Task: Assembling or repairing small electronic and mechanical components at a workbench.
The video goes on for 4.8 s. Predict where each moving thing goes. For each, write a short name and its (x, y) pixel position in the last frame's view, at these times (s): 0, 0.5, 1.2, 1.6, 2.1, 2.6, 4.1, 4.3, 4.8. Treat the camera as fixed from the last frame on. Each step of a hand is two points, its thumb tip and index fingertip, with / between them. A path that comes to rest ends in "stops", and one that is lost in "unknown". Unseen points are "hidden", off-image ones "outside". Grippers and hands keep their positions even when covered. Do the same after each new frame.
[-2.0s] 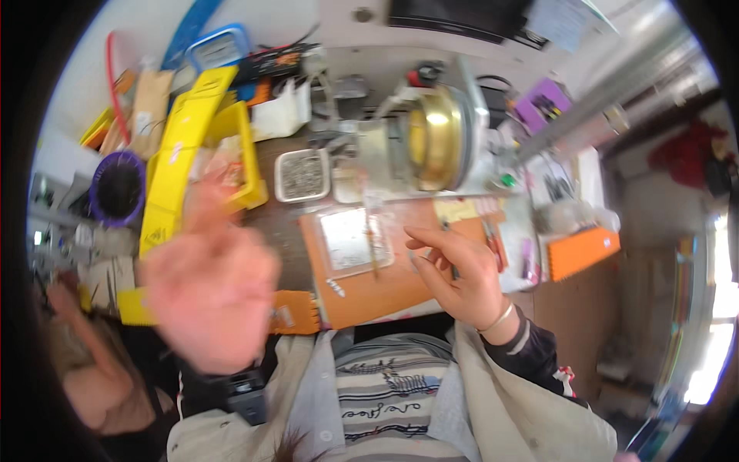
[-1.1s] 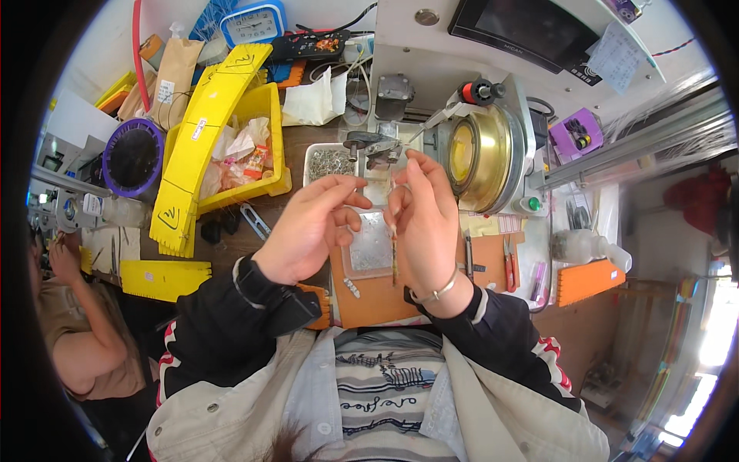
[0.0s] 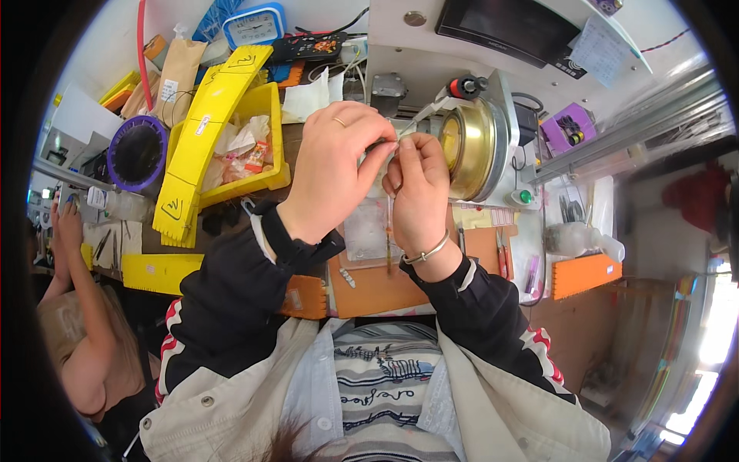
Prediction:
small white glue bottle with needle tip: (608, 247) (608, 247) (608, 247) (629, 260) (491, 224) (471, 206) (463, 202) stops
left hand: (384, 144)/(385, 135) (399, 191)/(403, 183) (393, 188)/(408, 184) (400, 194)/(409, 187) (393, 209)/(406, 193) (398, 218)/(412, 206) (408, 225)/(413, 209) stops
right hand: (411, 136)/(402, 143) (423, 181)/(415, 184) (582, 260)/(594, 253) (627, 252)/(630, 245) (526, 268)/(540, 233) (516, 253)/(517, 231) (494, 261)/(522, 235) (485, 259)/(524, 235) (515, 259)/(518, 236)

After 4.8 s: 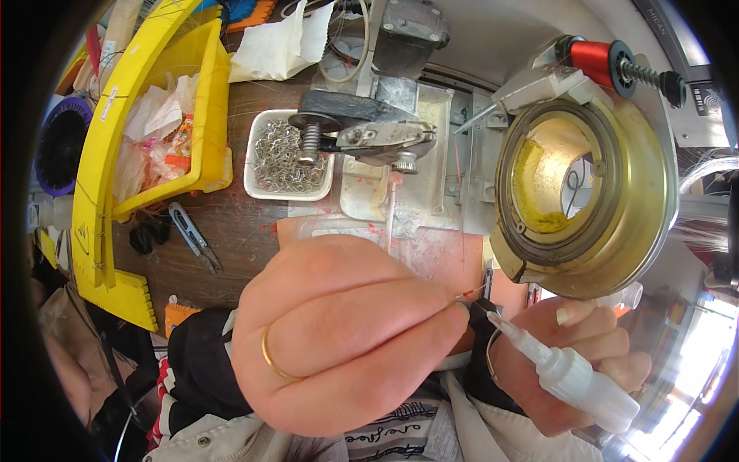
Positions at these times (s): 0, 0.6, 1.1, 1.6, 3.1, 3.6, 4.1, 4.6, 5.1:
small white glue bottle with needle tip: (577, 383) (671, 383) (647, 290) (648, 300) stops
slim black utility knife: (487, 283) (487, 283) (487, 283) (482, 291) (512, 357) (553, 362) (485, 322) stops
small metal fishing hook with line: (464, 295) hidden hidden (442, 240) (453, 272) (463, 279) hidden hidden hidden
left hand: (425, 319)/(446, 318) (391, 244)/(409, 257) (379, 236)/(400, 251) (411, 240)/(433, 255) (430, 301)/(442, 283) (427, 289)/(447, 300) (433, 249)/(451, 257) (445, 275)/(475, 281) (451, 268)/(476, 271)
right hand: (590, 424)/(602, 371) (682, 388)/(684, 364) (641, 285)/(641, 279) (477, 316)/(490, 291) (496, 415)/(478, 386) (563, 399)/(524, 396) outside unknown

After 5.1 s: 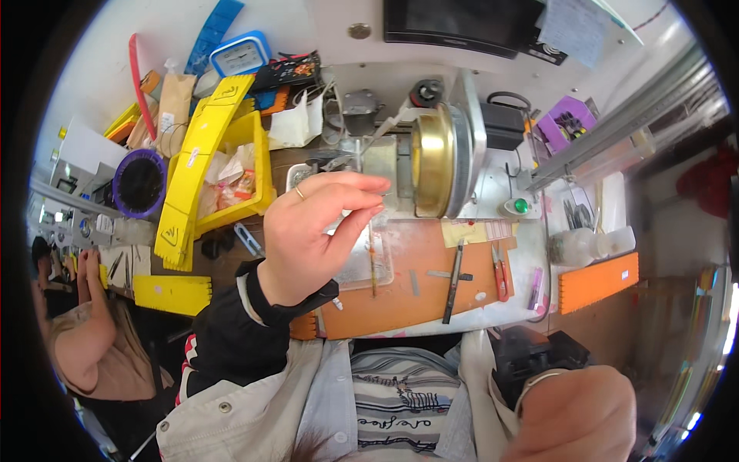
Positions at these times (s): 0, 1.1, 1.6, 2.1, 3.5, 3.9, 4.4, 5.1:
small metal fishing hook with line: hidden hidden (483, 192) (519, 285) hidden hidden (542, 313) (563, 339)
left hand: (367, 208)/(371, 201) (402, 159)/(404, 152) (379, 164)/(385, 140) (497, 285)/(519, 274) (371, 205)/(371, 206) (442, 222)/(456, 217) (524, 317)/(531, 302) (548, 341)/(550, 332)
right hand: outside (460, 173)/(458, 153) (491, 203)/(492, 192) (512, 301)/(524, 284) unknown

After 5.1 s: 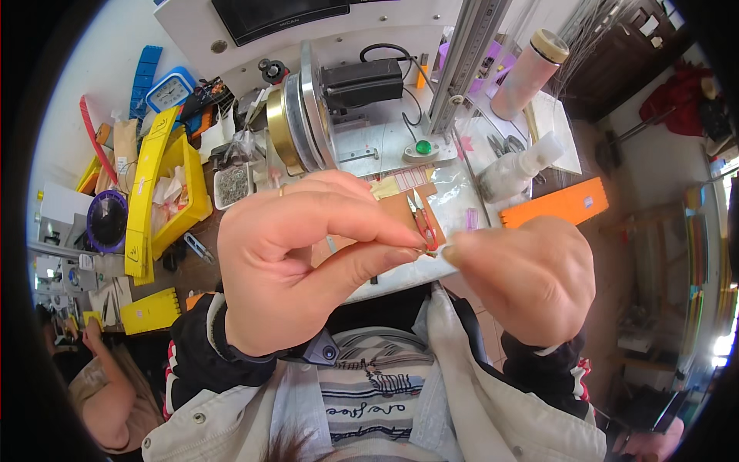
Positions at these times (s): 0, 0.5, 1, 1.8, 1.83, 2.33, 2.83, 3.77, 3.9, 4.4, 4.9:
small metal fishing hook with line: (426, 252) (425, 282) (498, 385) (493, 379) (490, 380) (474, 398) (478, 386) (468, 372) (469, 376) (465, 380) (465, 368)
left hand: (405, 257)/(396, 243) (395, 280)/(398, 276) (490, 384)/(481, 377) (478, 377)/(476, 380) (475, 377)/(473, 381) (464, 397)/(452, 390) (464, 393)/(462, 381) (471, 376)/(470, 361) (465, 389)/(461, 373) (457, 392)/(455, 376) (451, 390)/(454, 360)
right hand: (452, 262)/(458, 249) (592, 296)/(586, 297) (587, 366)/(610, 357) (485, 366)/(510, 376) (478, 373)/(503, 379) (462, 408)/(468, 381) (482, 401)/(483, 368) (466, 376)/(469, 371) (465, 381)/(468, 377) (462, 379)/(462, 372) (462, 377)/(466, 370)

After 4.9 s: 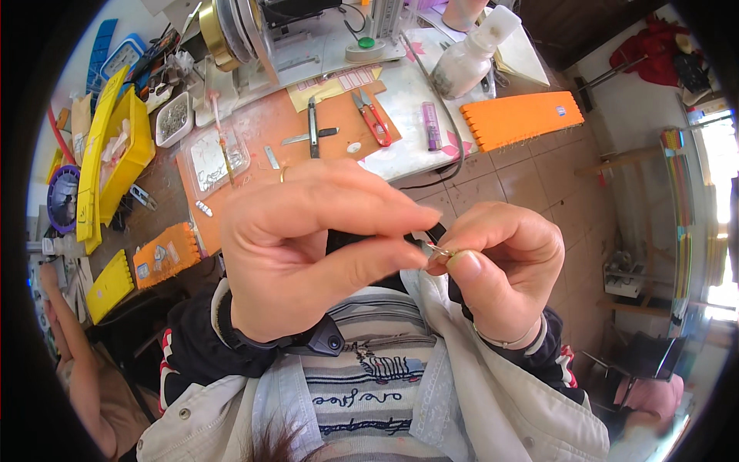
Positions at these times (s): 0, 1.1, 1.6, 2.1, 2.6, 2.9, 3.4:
small metal fishing hook with line: (436, 248) (425, 246) (426, 242) (433, 261) (423, 265) (424, 264) (433, 274)
left hand: (419, 279)/(413, 219) (406, 245)/(389, 229) (410, 249)/(387, 235) (423, 268)/(396, 249) (406, 265)/(381, 250) (396, 261)/(379, 257) (411, 274)/(390, 262)
right hand: (436, 265)/(439, 252) (421, 266)/(427, 240) (431, 257)/(443, 232) (419, 290)/(420, 292) (437, 297)/(469, 194) (410, 272)/(428, 231) (426, 266)/(454, 297)

